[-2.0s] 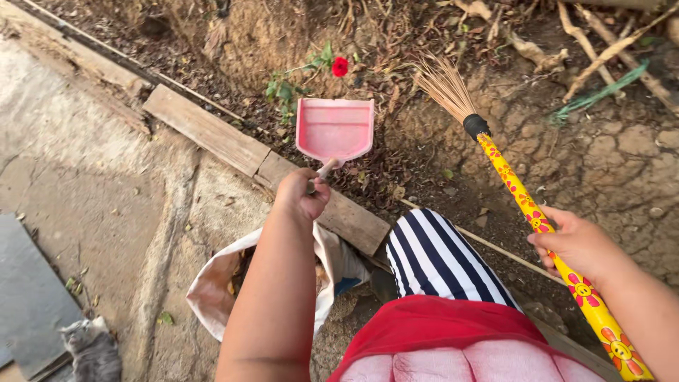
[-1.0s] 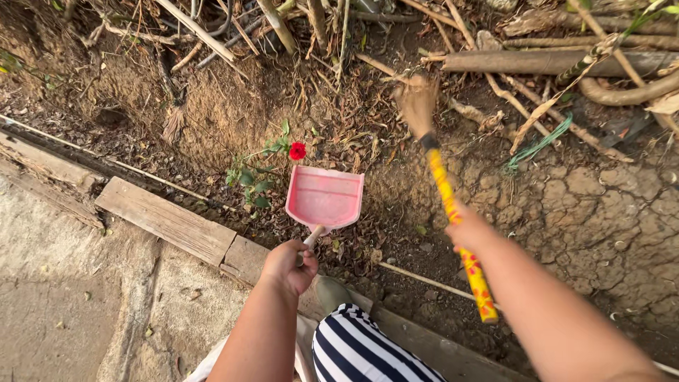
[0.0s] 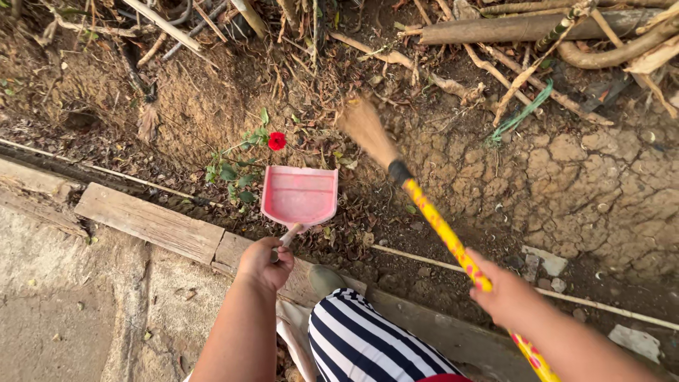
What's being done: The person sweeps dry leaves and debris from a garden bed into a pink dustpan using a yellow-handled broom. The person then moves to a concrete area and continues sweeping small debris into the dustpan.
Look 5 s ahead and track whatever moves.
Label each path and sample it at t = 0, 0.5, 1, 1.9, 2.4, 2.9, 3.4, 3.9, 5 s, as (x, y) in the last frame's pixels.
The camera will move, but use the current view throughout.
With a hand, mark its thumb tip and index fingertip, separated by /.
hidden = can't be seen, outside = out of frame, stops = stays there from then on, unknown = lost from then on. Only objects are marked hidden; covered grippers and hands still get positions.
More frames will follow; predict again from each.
yellow-handled broom: (436, 221) (433, 229) (448, 238) (424, 213) (403, 165) (453, 182) (425, 230) (396, 202) (422, 182)
left hand: (280, 240)/(283, 241) (278, 237)/(279, 241) (286, 229)/(286, 231) (287, 239)/(294, 237) (289, 239)/(292, 239) (295, 238)/(298, 234) (292, 240)/(295, 241) (291, 241)/(292, 240) (299, 245)/(298, 243)
right hand: (468, 292)/(469, 249) (464, 289)/(463, 246) (464, 292)/(468, 249) (453, 278)/(454, 233) (420, 202)/(415, 168) (471, 240)/(474, 195) (474, 302)/(465, 250) (420, 242)/(411, 204) (446, 235)/(442, 188)

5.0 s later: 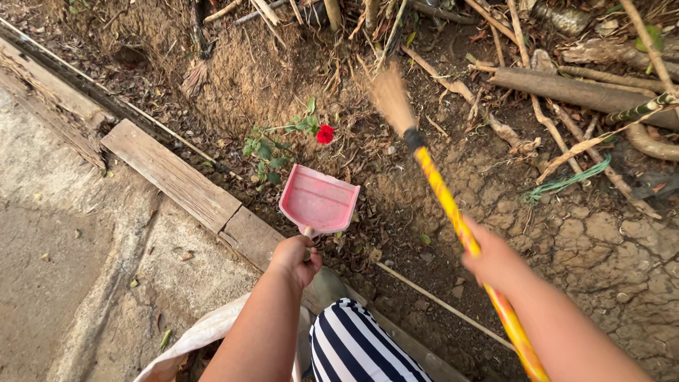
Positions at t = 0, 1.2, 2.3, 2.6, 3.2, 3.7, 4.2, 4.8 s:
pink dustpan: (318, 202) (316, 205) (316, 210) (312, 225) (308, 221) (307, 217) (302, 215) (303, 212)
yellow-handled broom: (450, 206) (433, 244) (398, 204) (392, 236) (376, 237) (378, 198) (407, 193) (424, 174)
left hand: (312, 241)/(310, 239) (305, 243)/(309, 236) (304, 253)/(304, 255) (304, 269)/(303, 268) (301, 268)/(299, 268) (302, 267)/(300, 267) (301, 263)/(299, 264) (297, 263)/(295, 264)
right hand: (465, 262)/(467, 216) (467, 311)/(461, 262) (416, 247)/(411, 209) (432, 303)/(417, 254) (411, 279)/(395, 237) (398, 236)/(390, 199) (419, 239)/(420, 201) (423, 214)/(428, 180)

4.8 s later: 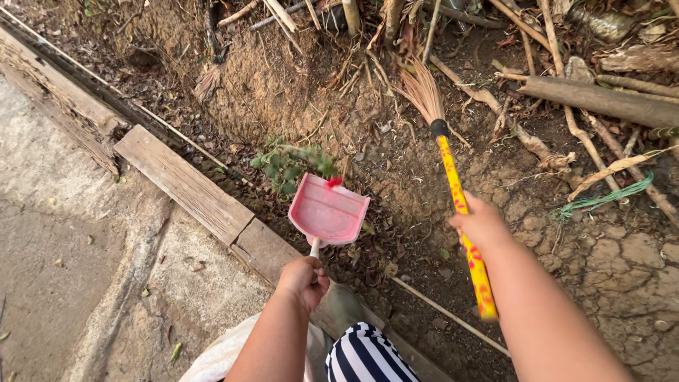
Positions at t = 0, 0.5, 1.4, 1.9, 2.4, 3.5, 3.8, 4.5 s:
pink dustpan: (328, 211) (325, 211) (344, 228) (349, 225) (345, 230) (351, 222) (349, 225) (338, 215)
yellow-handled broom: (454, 183) (426, 238) (467, 269) (510, 224) (425, 239) (492, 199) (437, 220) (471, 227)
left hand: (319, 261)/(317, 261) (315, 257)/(314, 258) (330, 272)/(328, 272) (332, 273)/(330, 272) (325, 274)/(324, 274) (324, 270)/(324, 271) (323, 269)/(322, 268) (322, 259)/(319, 260)
right hand: (451, 222)/(458, 189) (450, 298)/(448, 255) (485, 338)/(489, 299) (495, 268)/(515, 231) (452, 305)/(445, 257) (477, 236)/(494, 208) (439, 265)/(447, 223) (477, 268)/(483, 231)

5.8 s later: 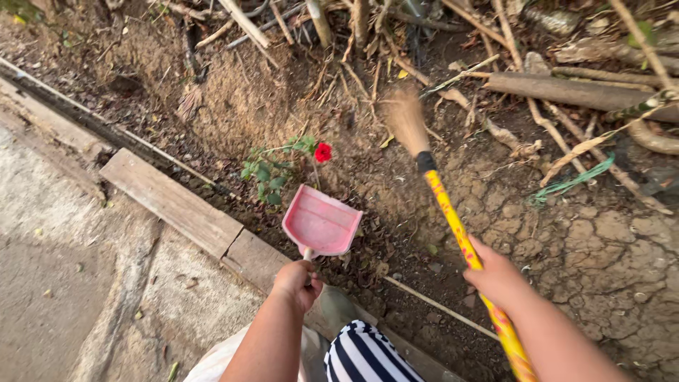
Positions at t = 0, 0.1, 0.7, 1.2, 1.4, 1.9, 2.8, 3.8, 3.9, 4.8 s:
pink dustpan: (320, 223) (320, 224) (324, 222) (319, 224) (317, 223) (313, 221) (311, 221) (307, 227) stops
yellow-handled broom: (454, 221) (444, 231) (447, 260) (425, 241) (404, 267) (400, 193) (381, 208) (363, 219) (368, 198) (400, 253)
left hand: (313, 266)/(312, 266) (312, 267)/(310, 267) (313, 267)/(311, 266) (311, 263)/(310, 260) (311, 263)/(311, 256) (309, 264)/(307, 263) (308, 267)/(307, 266) (308, 277)/(307, 277) (308, 278)/(306, 278) (302, 275)/(303, 275)
right hand: (465, 277)/(468, 237) (450, 273)/(453, 234) (450, 301)/(457, 263) (432, 286)/(430, 247) (426, 309)/(415, 267) (406, 226)/(405, 191) (399, 252)/(392, 217) (406, 268)/(391, 233) (408, 253)/(400, 218) (442, 318)/(435, 277)

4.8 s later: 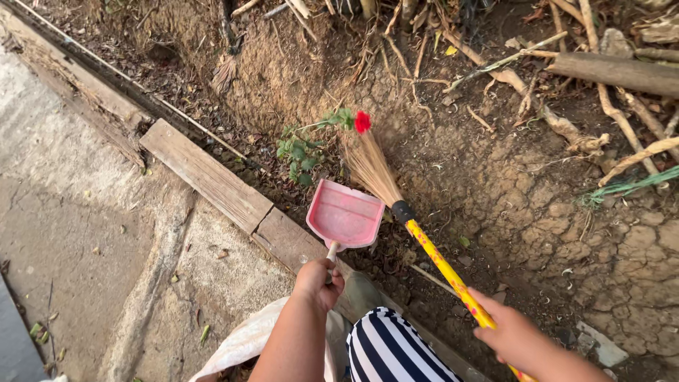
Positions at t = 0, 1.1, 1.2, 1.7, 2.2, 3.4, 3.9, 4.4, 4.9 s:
pink dustpan: (345, 216) (359, 221) (359, 214) (357, 224) (360, 218) (363, 209) (349, 202) (351, 207) (336, 204)
yellow-handled broom: (436, 257) (479, 167) (509, 164) (468, 189) (457, 209) (474, 249) (488, 239) (451, 220) (422, 210)
left hand: (332, 261)/(332, 261) (337, 266)/(335, 267) (335, 265)/(334, 266) (336, 266)/(335, 266) (336, 264)/(333, 265) (334, 251)/(331, 251) (328, 246)/(328, 246) (331, 245)/(330, 245) (326, 248)/(325, 247)
right hand: (472, 332)/(470, 288) (477, 201)/(481, 175) (503, 201)/(517, 176) (471, 232)/(478, 201) (455, 254)/(466, 222) (473, 295)/(479, 268) (481, 287)/(496, 254) (451, 261)/(452, 224) (434, 254)/(435, 215)

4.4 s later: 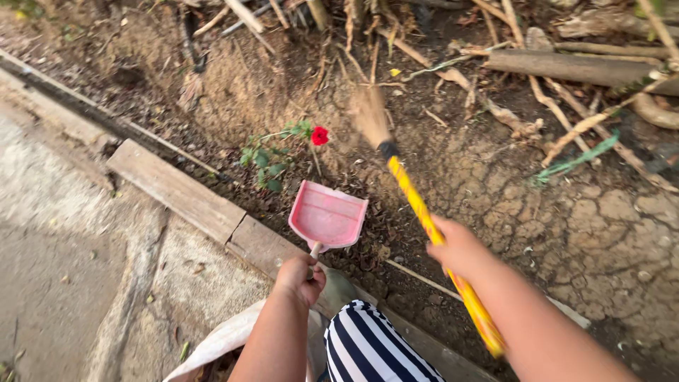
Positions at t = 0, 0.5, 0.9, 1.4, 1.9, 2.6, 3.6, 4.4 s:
pink dustpan: (327, 216) (311, 216) (319, 213) (314, 219) (332, 216) (337, 232) (355, 233) (349, 230)
yellow-handled broom: (421, 212) (392, 208) (366, 195) (454, 212) (459, 243) (463, 238) (493, 218) (490, 230)
left hand: (313, 258)/(313, 258) (308, 261)/(308, 260) (313, 259)/(313, 259) (310, 261)/(309, 258) (312, 257)/(311, 257) (318, 276)/(317, 275) (331, 275)/(330, 275) (326, 275)/(324, 274)
right hand: (427, 252)/(424, 217) (411, 248)/(406, 210) (385, 225)/(376, 205) (467, 272)/(473, 235) (483, 321)/(488, 279) (467, 280)/(470, 246) (493, 264)/(504, 230) (481, 263)/(496, 233)

